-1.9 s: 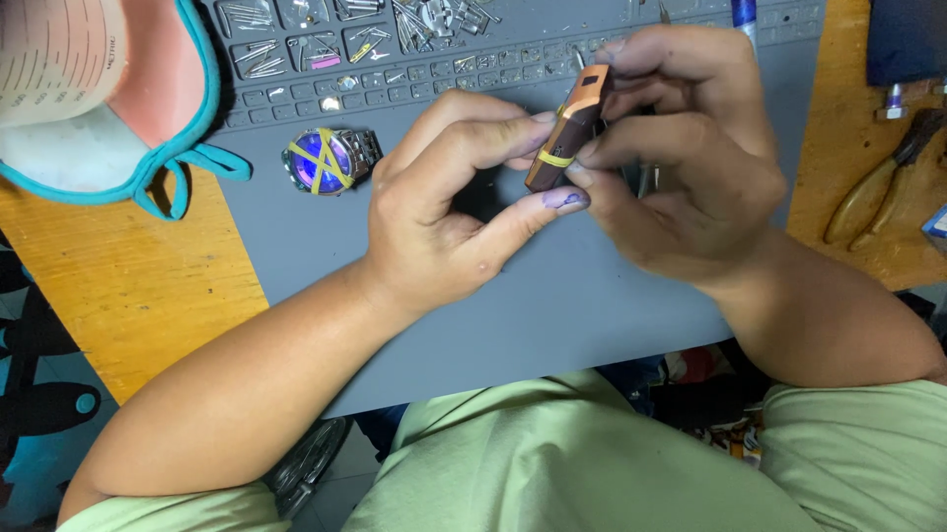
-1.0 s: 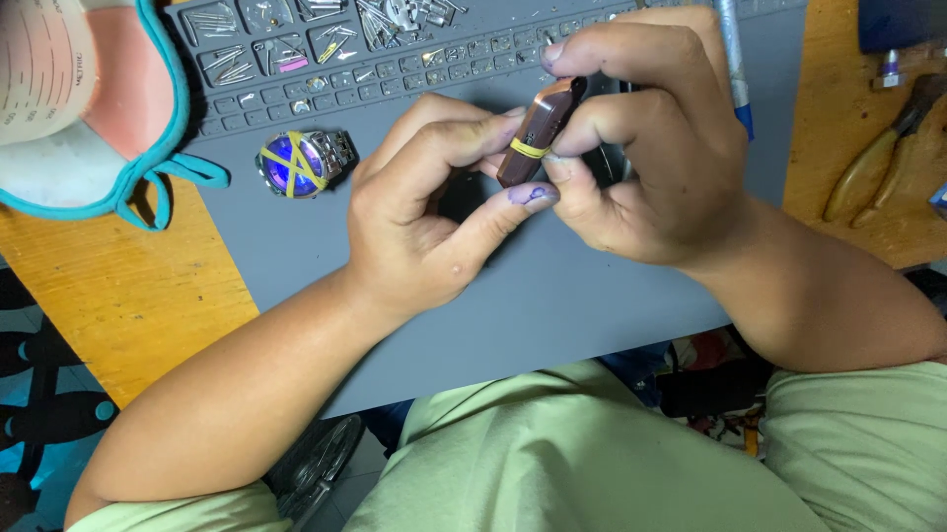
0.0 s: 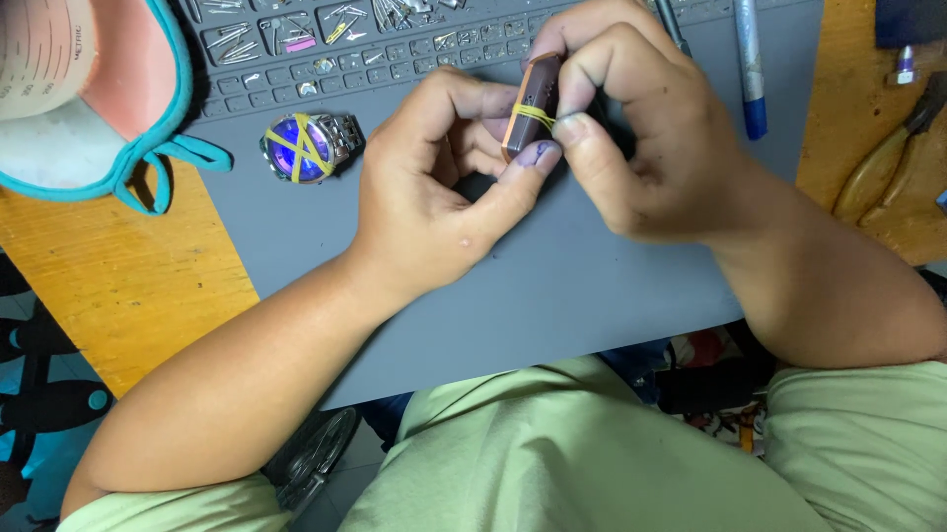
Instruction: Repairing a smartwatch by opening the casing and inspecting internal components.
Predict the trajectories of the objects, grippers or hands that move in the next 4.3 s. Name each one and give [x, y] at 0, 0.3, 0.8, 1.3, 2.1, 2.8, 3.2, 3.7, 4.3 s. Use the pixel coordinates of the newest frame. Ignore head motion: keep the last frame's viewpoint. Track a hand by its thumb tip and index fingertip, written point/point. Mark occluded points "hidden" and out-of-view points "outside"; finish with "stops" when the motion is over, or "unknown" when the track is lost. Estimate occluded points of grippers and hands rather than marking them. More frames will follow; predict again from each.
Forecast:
rose-gold smartwatch body: [530, 108] [530, 91] [538, 110] [534, 131] [533, 136] [535, 120] [522, 113] [520, 108] [521, 94]
yellow rubber band: [533, 114] [534, 96] [538, 125] [538, 152] [539, 124] [544, 131] [534, 121] [537, 109] [541, 84]
dark brown watch back cover: [542, 103] [541, 83] [549, 105] [544, 127] [542, 133] [545, 114] [534, 109] [527, 97] hidden
left hand: [543, 160]/[515, 117] [540, 149]/[517, 105] [536, 184]/[520, 39] [543, 210]/[539, 66] [528, 162]/[546, 64] [538, 190]/[530, 46] [530, 172]/[511, 38] [525, 167]/[489, 40] [517, 123]/[508, 13]
right hand: [572, 125]/[577, 114] [577, 109]/[569, 100] [563, 126]/[574, 113] [549, 137]/[579, 150] [584, 136]/[634, 111] [575, 157]/[638, 174] [569, 148]/[624, 174] [582, 140]/[635, 161] [597, 83]/[587, 80]

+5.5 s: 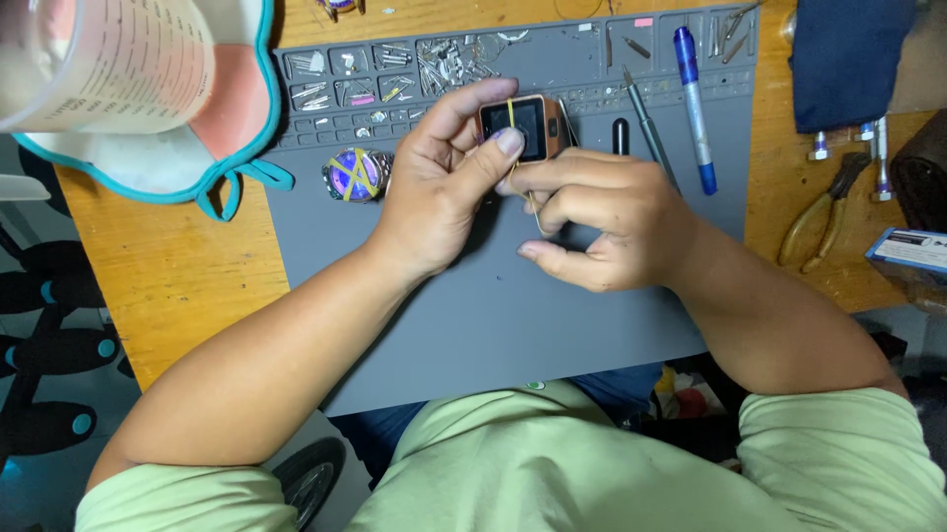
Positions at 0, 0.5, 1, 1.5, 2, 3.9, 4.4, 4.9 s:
rose-gold smartwatch body: [519, 129] [527, 138] [545, 177] [527, 146] [518, 140] [539, 154] [567, 132] [545, 142]
yellow rubber band: [518, 160] [534, 139] [558, 147] [533, 138] hidden hidden hidden hidden
dark brown watch back cover: hidden hidden hidden hidden hidden hidden [565, 122] [545, 142]
left hand: [509, 148]/[511, 88] [519, 161]/[520, 98] [536, 190]/[555, 138] [503, 148]/[528, 109] [492, 135]/[514, 108] [515, 162]/[532, 115] [535, 158]/[541, 92] [528, 145]/[569, 126]
right hand: [532, 240]/[558, 233] [561, 183]/[571, 156] [596, 130]/[574, 123] [576, 147]/[578, 93] [570, 139]/[563, 124] unknown

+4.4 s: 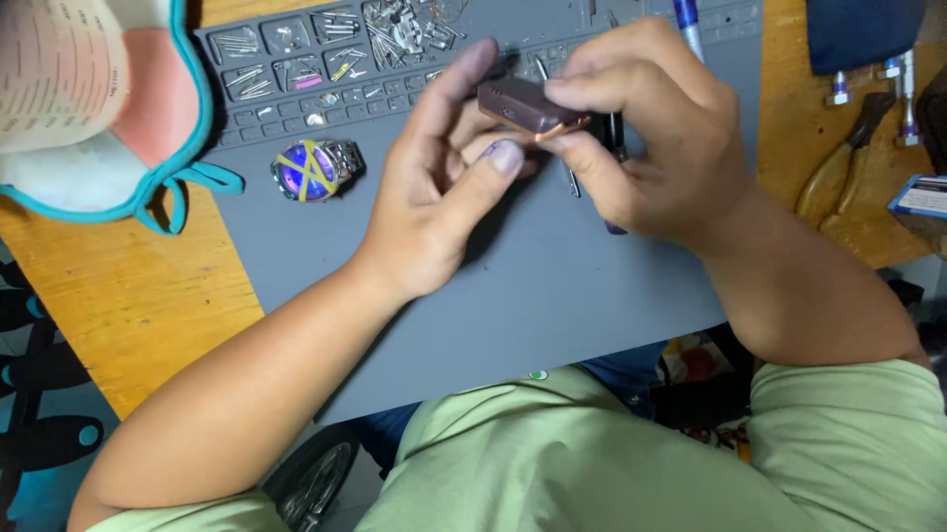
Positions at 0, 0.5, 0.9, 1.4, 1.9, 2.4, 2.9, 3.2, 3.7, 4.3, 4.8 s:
rose-gold smartwatch body: [533, 115] [509, 128] [519, 150] [532, 160] [515, 150] [513, 154] [511, 142] [511, 142] [515, 133] [512, 129] [506, 128]
dark brown watch back cover: [530, 103] [509, 128] [522, 157] [535, 163] [511, 153] [511, 152] [508, 142] [508, 142] [513, 132] [509, 128] [505, 127]
dark grey precision screwdriver: [660, 129] [660, 129] [660, 129] [657, 112] [676, 113] [702, 116] [739, 119] [735, 129] [737, 124] [730, 81] [728, 72]
left hand: [497, 150]/[503, 67] [487, 136]/[535, 106] [519, 163]/[550, 130] [531, 183]/[533, 152] [506, 169]/[518, 129] [505, 168]/[520, 102] [499, 158]/[514, 87] [503, 158]/[513, 86] [506, 172]/[512, 77] [524, 188]/[511, 72] [521, 190]/[505, 75]
right hand: [549, 130]/[554, 101] [521, 173]/[530, 139] [622, 100]/[618, 45] [640, 70]/[671, 47] [693, 32]/[680, 80] [735, 63]/[679, 45] [625, 138]/[641, 112] [603, 147]/[627, 119] [605, 135]/[635, 104] [624, 105]/[639, 76] [625, 107]/[619, 76]

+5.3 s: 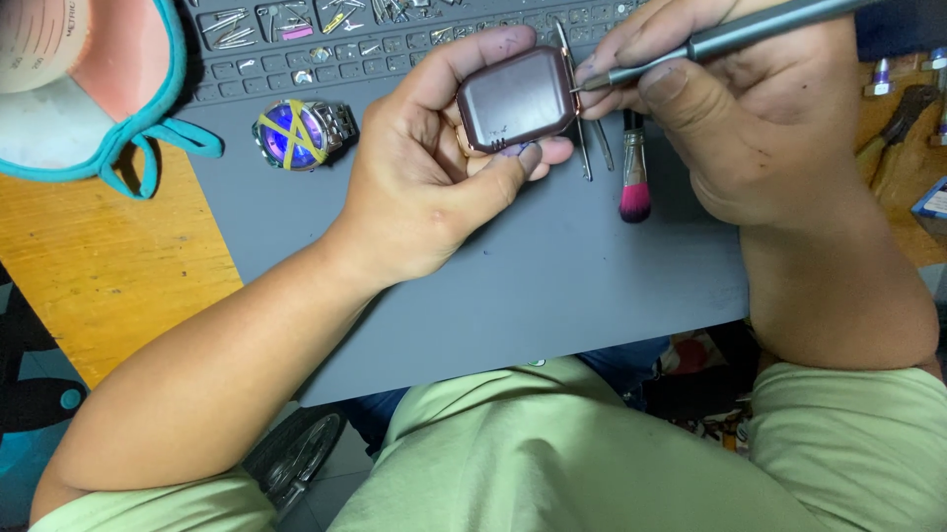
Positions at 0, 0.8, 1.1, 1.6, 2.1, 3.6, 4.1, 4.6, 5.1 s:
rose-gold smartwatch body: [518, 102] [506, 79] [504, 79] [507, 74] [507, 84] [515, 84] [529, 85] [537, 106] [533, 106]
dark brown watch back cover: [516, 100] [503, 76] [501, 76] [506, 71] [505, 84] [511, 83] [498, 111] [516, 129] [500, 153]
dark grey precision screwdriver: [755, 27] [767, 112] [767, 144] [753, 159] [736, 203] [765, 121] [780, 156] [575, 157] [568, 199]
small silver battery with yellow strip: hidden hidden hidden hidden hidden hidden [530, 78] [556, 103] [532, 99]
left hand: [530, 167]/[521, 39] [515, 142]/[498, 19] [514, 139]/[500, 19] [518, 144]/[500, 17] [464, 81]/[487, 31] [487, 85]/[508, 8] [482, 86]/[518, 9] [500, 94]/[541, 28] [449, 62]/[544, 38]
right hand: [648, 75]/[631, 50] [602, 117]/[642, 73] [585, 122]/[622, 93] [562, 142]/[601, 102] [548, 153]/[587, 126] [573, 132]/[593, 105] [594, 95]/[602, 79] [525, 148]/[555, 133] [532, 175]/[543, 179]

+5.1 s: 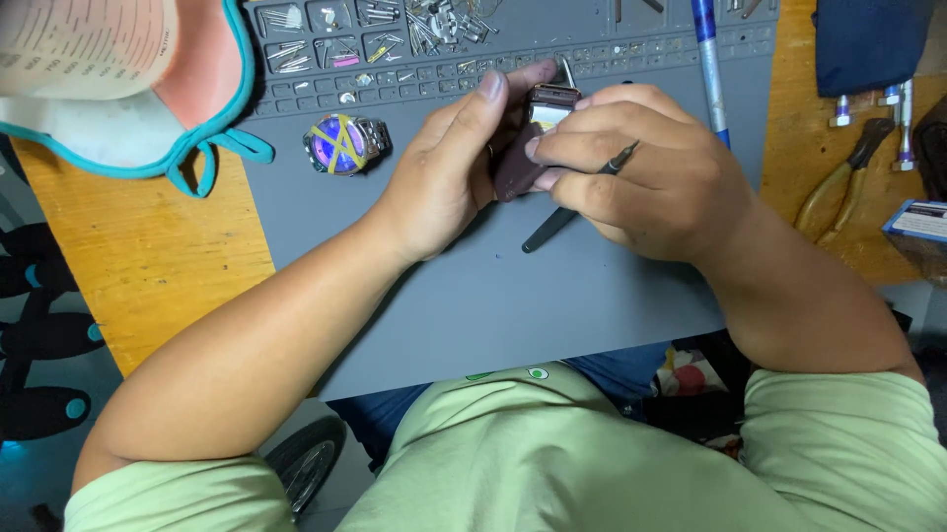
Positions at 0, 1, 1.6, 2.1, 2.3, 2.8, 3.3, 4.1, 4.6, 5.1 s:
rose-gold smartwatch body: [547, 126] [460, 72] [475, 85] [494, 87] [508, 87] [532, 118] [540, 121] [539, 129] [535, 140] [533, 156]
dark brown watch back cover: [519, 163] [563, 129] [586, 9] [580, 5] [585, 18] stops
dark grey precision screwdriver: [577, 202] [597, 132] [615, 15] [612, 16] [812, 46] [732, 144] [706, 141] [694, 140] [678, 130] [650, 133]
small silver battery with yellow strip: [547, 120] [458, 65] [475, 79] [494, 81] [508, 83] [540, 119] [552, 124] [551, 135] [582, 96] [577, 77]
metal tweezers: [568, 74] hidden [660, 155] [660, 150] [660, 150] hidden hidden hidden hidden hidden
left hand: [483, 84]/[557, 72] [416, 65]/outside [450, 85]/[458, 10] [483, 103]/[479, 18] [509, 110]/[482, 5] [530, 147]/[530, 62] [534, 140]/[543, 80] [523, 124]/[542, 82] [526, 144]/[537, 103] [521, 146]/[516, 124]
right hand: [546, 183]/[557, 185] [628, 103]/[599, 99] outside outside/[662, 2] outside [575, 134]/[588, 105] [567, 127]/[579, 105] [592, 86]/[584, 73] [598, 105]/[650, 70] [587, 91]/[636, 69]

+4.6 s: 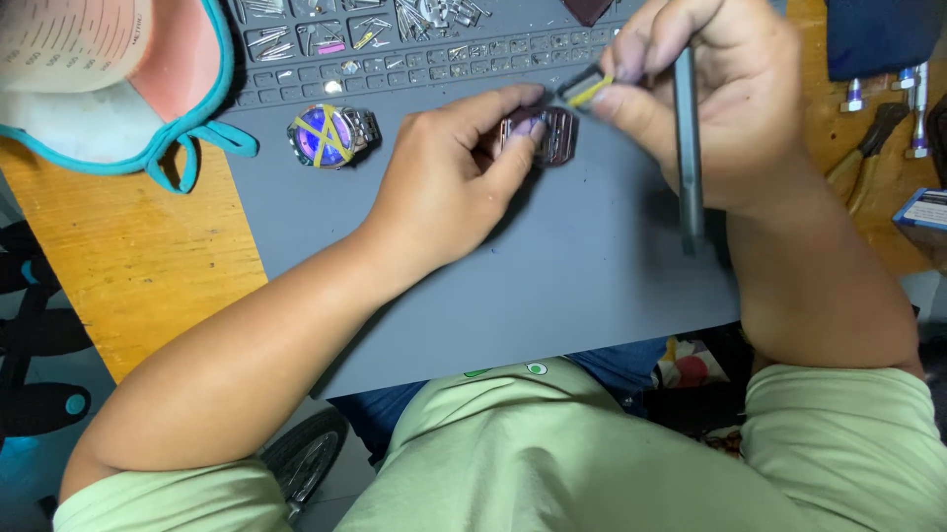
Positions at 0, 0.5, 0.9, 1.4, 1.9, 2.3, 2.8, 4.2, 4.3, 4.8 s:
rose-gold smartwatch body: [536, 136] [534, 153] stops
dark grey precision screwdriver: [687, 126] [657, 129] [660, 135] [657, 146] [637, 149] [686, 200] [649, 202] [624, 196] [624, 200] [621, 213]
small silver battery with yellow strip: [586, 89] [581, 69] [576, 81] [539, 92] [539, 108] [525, 99] [523, 93] [521, 95] [522, 97] [523, 103]
left hand: [527, 140]/[539, 96] [522, 141]/[517, 119] [520, 145]/[508, 77] [528, 127]/[536, 58] [528, 137]/[537, 83] [511, 122]/[528, 74] [521, 123]/[523, 65] [523, 135]/[517, 73] [522, 134]/[517, 77] [520, 131]/[513, 90]
right hand: [602, 98]/[658, 61] [592, 84]/[643, 61] [599, 88]/[647, 62] [587, 97]/[624, 56] [573, 99]/[605, 47] [579, 155]/[613, 127] [557, 144]/[570, 138] [560, 117]/[569, 123] [561, 122]/[572, 125] [559, 130]/[575, 134]

